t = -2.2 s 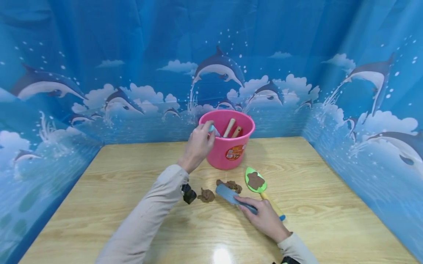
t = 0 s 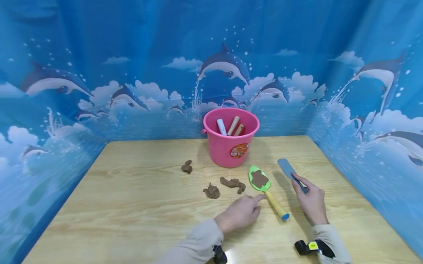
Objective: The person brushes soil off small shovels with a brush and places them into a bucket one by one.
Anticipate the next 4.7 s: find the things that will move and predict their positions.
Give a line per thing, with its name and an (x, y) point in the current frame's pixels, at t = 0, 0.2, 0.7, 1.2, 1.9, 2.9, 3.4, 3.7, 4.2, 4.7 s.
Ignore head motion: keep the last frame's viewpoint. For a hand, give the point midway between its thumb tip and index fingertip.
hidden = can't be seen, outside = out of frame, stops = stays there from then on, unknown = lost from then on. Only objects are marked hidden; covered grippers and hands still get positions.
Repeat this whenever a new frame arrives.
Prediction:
blue-gray brush: (291, 175) (291, 175) (281, 176) (239, 192) (258, 177) (245, 189) (256, 175) (245, 187) (248, 185) (261, 177)
green shovel with yellow handle: (266, 191) (266, 191) (253, 196) (230, 206) stops
flat brown soil clump: (259, 178) (259, 178) (256, 184) (236, 190) (235, 191) (235, 194) (237, 192) (234, 194) (234, 193) (238, 193)
left hand: (261, 200) (276, 204) (253, 205) (231, 224) (229, 225) stops
right hand: (293, 177) (292, 178) (282, 180) (244, 199) (256, 189) (250, 194) (255, 187) (249, 195) (254, 194) (260, 188)

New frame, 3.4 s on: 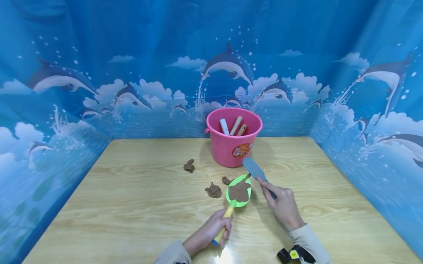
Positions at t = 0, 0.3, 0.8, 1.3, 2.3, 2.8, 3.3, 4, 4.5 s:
blue-gray brush: (258, 175) (247, 187) (251, 185) (263, 177) (253, 180) (255, 179) (243, 190) (248, 186) (245, 188)
right hand: (257, 187) (251, 195) (256, 194) (263, 188) (255, 191) (258, 187) (247, 198) stops

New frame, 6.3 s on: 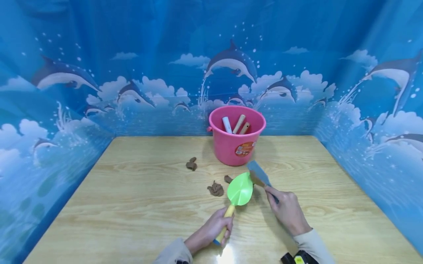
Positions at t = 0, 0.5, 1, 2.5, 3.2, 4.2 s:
blue-gray brush: (262, 178) (240, 197) (261, 180) (246, 191) (248, 189) (264, 180)
flat brown soil clump: (256, 180) (260, 203) stops
left hand: (233, 224) (232, 222) (232, 222) (233, 222) (233, 211) (233, 216)
right hand: (263, 191) (247, 199) (262, 187) (253, 195) (253, 196) (266, 184)

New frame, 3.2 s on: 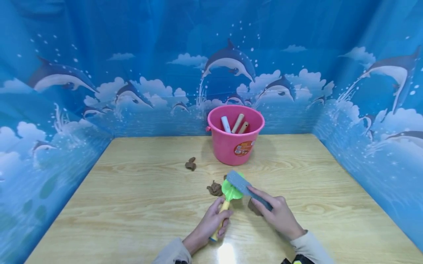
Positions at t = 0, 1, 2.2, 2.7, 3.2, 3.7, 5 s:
blue-gray brush: (247, 188) (263, 179) (265, 180) (264, 181) (260, 183) (258, 183) (270, 183)
green shovel with yellow handle: (227, 200) (230, 203) (233, 206) (232, 207) (232, 206) (228, 202) (224, 126)
left hand: (232, 211) (233, 216) (233, 222) (233, 222) (233, 221) (231, 218) (221, 127)
right hand: (252, 195) (265, 184) (265, 184) (263, 186) (258, 190) (259, 191) (272, 185)

